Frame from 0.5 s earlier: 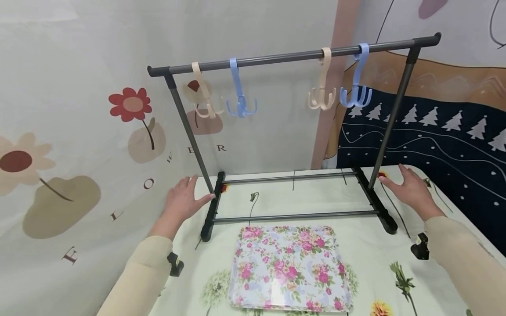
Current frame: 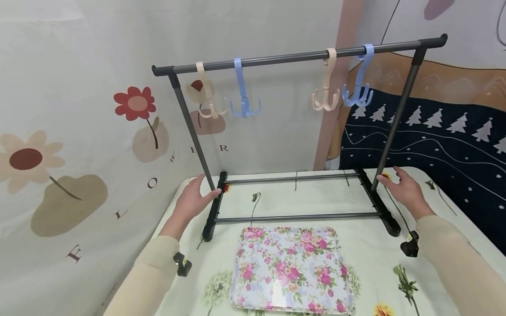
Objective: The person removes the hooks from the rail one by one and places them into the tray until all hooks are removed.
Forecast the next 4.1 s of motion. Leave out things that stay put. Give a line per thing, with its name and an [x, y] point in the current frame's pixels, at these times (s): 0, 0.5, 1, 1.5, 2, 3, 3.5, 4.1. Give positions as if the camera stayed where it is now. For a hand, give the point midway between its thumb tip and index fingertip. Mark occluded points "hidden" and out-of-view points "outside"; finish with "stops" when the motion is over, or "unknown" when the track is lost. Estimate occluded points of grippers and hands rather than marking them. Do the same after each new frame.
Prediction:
left hand: [203, 182] [209, 179] [216, 177] [218, 176] [218, 169] [194, 132] [180, 102] [192, 80]
right hand: [384, 171] [378, 171] [373, 172] [369, 176] [373, 180] stops

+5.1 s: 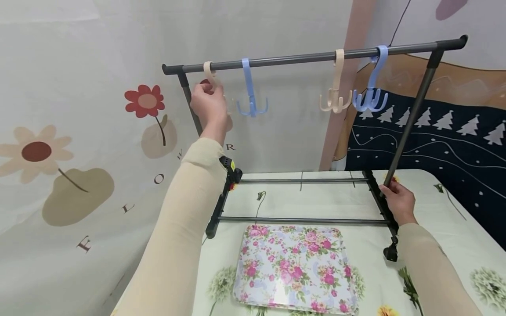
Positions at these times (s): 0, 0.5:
left hand: [209, 83] [202, 75]

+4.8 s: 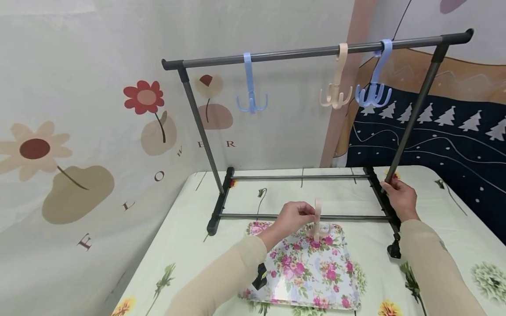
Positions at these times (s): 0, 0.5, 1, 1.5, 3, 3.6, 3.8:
beige plastic multi-prong hook: [317, 221] [318, 231] stops
left hand: [311, 218] [311, 226] [304, 218] [281, 179] [237, 93] [240, 76] [241, 75]

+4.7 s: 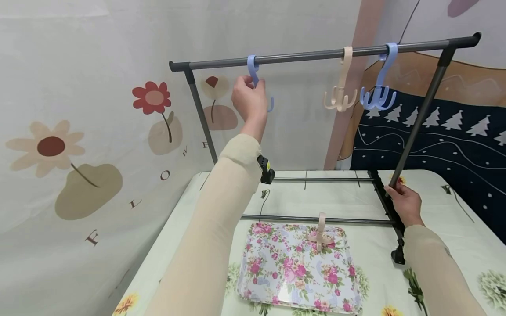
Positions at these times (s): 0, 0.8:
blue plastic multi-prong hook: [258, 85] [252, 75]

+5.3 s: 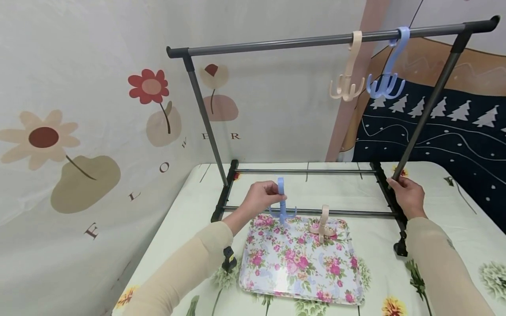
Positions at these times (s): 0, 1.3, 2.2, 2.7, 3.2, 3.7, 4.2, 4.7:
blue plastic multi-prong hook: [282, 203] [283, 222] stops
left hand: [278, 197] [278, 219] [249, 185] [225, 159] [201, 141] [204, 135] stops
right hand: [385, 180] [385, 180] [387, 180] [403, 167] [409, 154] [412, 124] [412, 80] [394, 63]

